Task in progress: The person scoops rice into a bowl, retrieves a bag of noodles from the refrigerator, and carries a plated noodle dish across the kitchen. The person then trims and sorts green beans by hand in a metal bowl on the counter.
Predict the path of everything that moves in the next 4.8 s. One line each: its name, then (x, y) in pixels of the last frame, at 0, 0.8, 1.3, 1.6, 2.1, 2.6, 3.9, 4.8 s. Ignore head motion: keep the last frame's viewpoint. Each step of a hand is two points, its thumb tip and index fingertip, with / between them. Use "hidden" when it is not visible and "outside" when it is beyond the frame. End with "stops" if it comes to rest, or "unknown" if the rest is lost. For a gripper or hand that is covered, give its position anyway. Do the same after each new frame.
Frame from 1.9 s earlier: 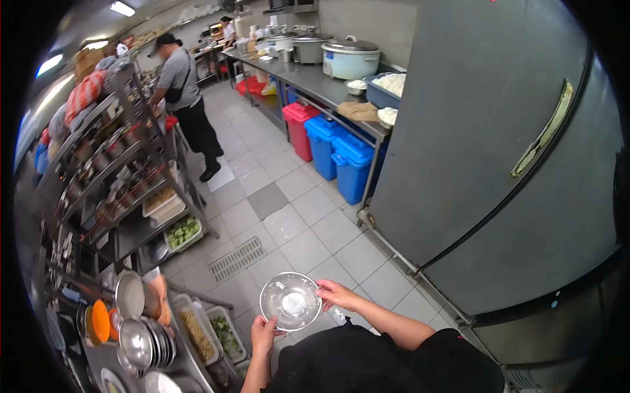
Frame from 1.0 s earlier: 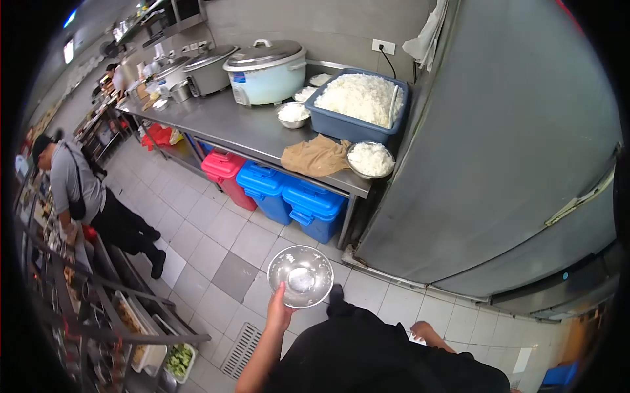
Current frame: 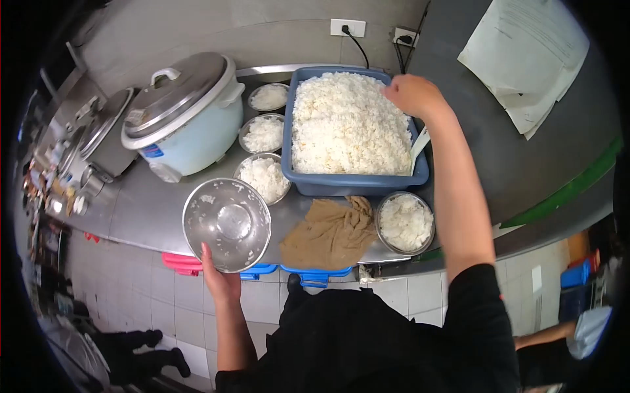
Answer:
steel mixing bowl: (227, 225) (228, 171) (224, 171) (222, 170) (236, 140) (283, 81) (278, 85) (249, 110)
white rice paddle: (419, 146) (419, 146) (419, 146) (419, 146) (423, 144) (426, 141) (367, 148) (339, 124)
left hand: (202, 243)/(213, 228) (203, 178)/(218, 174) unknown
right hand: (393, 97)/(399, 98) (301, 142)/(304, 140) (303, 136)/(303, 135) (326, 182)/(328, 179) (404, 127)/(400, 123) (429, 133)/(426, 128) (362, 139)/(359, 141) (350, 125)/(347, 122)

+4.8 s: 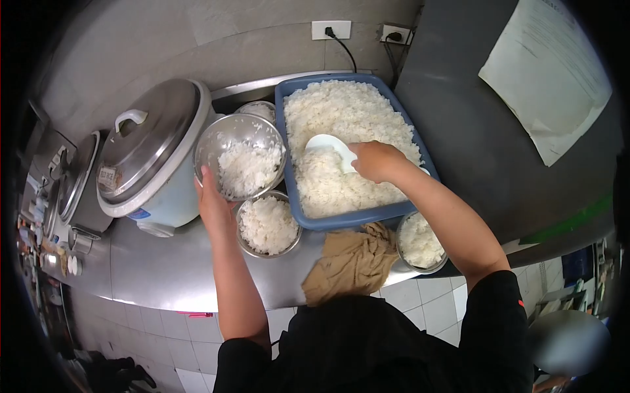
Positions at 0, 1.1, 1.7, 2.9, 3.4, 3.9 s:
steel mixing bowl: (240, 157) (329, 142) (292, 111) (440, 312) (452, 336) (447, 370)
white rice paddle: (346, 154) (370, 159) (357, 166) (375, 174) (375, 174) hidden
left hand: (204, 164)/(204, 160) (295, 128)/(287, 118) (254, 115)/(247, 109) (433, 285)/(431, 284) (448, 335)/(435, 334) (458, 372)/(459, 367)
right hand: (362, 158)/(356, 151) (405, 170)/(380, 149) (371, 175)/(357, 157) (445, 332)/(441, 337) (440, 355)/(434, 357) (432, 384)/(426, 385)

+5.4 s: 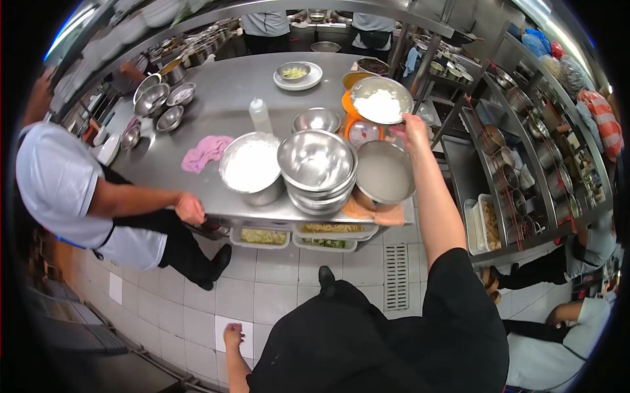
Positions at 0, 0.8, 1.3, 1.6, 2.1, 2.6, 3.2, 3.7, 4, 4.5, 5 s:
steel mixing bowl: (381, 100) (378, 98) (374, 102) (413, 135) (383, 349) outside hidden outside stops
left hand: (241, 321)/(239, 324) (254, 272)/(253, 275) (206, 209)/(206, 213) (205, 212)/(201, 212) (323, 286)/(320, 287) outside unknown
right hand: (403, 111)/(401, 112) (419, 123)/(416, 123) (396, 110)/(396, 115) (430, 161)/(428, 163) (382, 370)/(378, 373) outside outside outside outside outside (371, 380)/(371, 380)

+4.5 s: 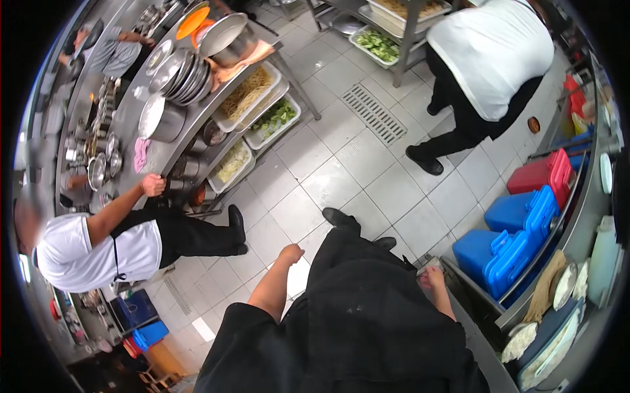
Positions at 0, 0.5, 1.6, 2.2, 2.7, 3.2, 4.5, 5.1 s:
white basket of yellow noodles: (246, 96) (246, 96) (246, 103) (254, 120) (252, 120) (248, 110) (240, 102) (233, 106)
left hand: (304, 248)/(299, 253) (278, 211)/(278, 215) (248, 252)/(252, 255) (270, 285)/(273, 289) (276, 282)/(280, 286) (264, 264)/(267, 267) (249, 241)/(252, 246) (236, 222)/(241, 227)
right hand: (426, 263)/(425, 267) (389, 197)/(391, 199) (257, 97)/(258, 102) (279, 128)/(281, 132) (280, 129)/(282, 133) (268, 110)/(269, 114) (223, 116)/(223, 118) (303, 137)/(310, 139)

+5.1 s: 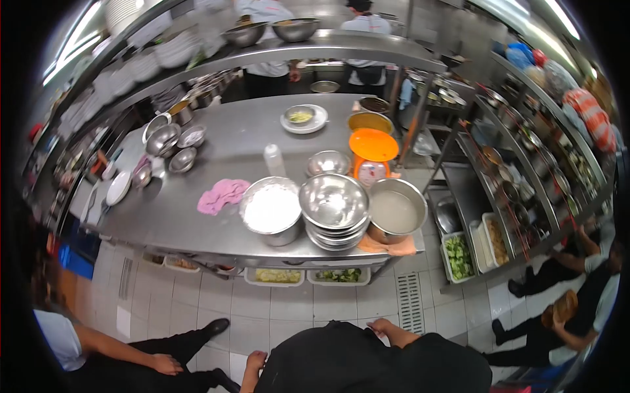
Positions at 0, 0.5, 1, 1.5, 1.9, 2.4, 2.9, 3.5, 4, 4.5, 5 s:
pink cloth: (223, 196) (223, 196) (223, 196) (216, 195) (236, 149) (214, 129) (196, 167) hidden hidden hidden hidden
left hand: (266, 351)/(265, 355) (272, 364)/(272, 368) (236, 359)/(238, 365) (185, 324)/(187, 329) (170, 319)/(173, 322) (175, 280)/(176, 283) (164, 312)/(168, 320) (136, 382)/(141, 384) unknown
right hand: (366, 323)/(370, 328) (345, 305)/(347, 307) (214, 298)/(214, 291) (197, 195)/(214, 178) (222, 142)/(229, 132) (207, 134)/(205, 128) (188, 151)/(190, 147) (143, 279)/(147, 279) (133, 285)/(137, 285) (100, 330)/(102, 330) (88, 345)/(91, 349)

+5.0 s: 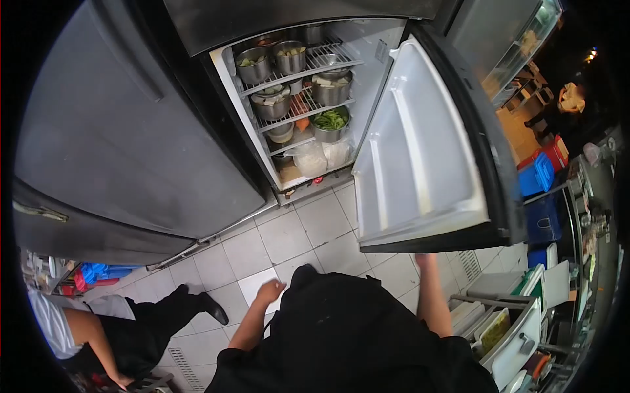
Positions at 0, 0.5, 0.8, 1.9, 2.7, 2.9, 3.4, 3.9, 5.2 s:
lower steel refrigerator door: (433, 152) (448, 147) (452, 144) (437, 185) (414, 182) stops
left hand: (286, 283)/(278, 284) (259, 259)/(257, 265) (300, 235)/(295, 240) (312, 151)/(309, 156) (316, 184)/(310, 179) (314, 197)/(308, 192) (296, 164)/(292, 167) (287, 146)/(287, 151) (302, 167)/(298, 169)
right hand: (428, 228)/(423, 220) (462, 223)/(458, 221) (469, 215)/(465, 214) (464, 217)/(462, 217) (383, 212)/(383, 213) (324, 170)/(330, 162) (322, 147)/(322, 147) (316, 160)/(315, 160) (328, 174)/(323, 180)

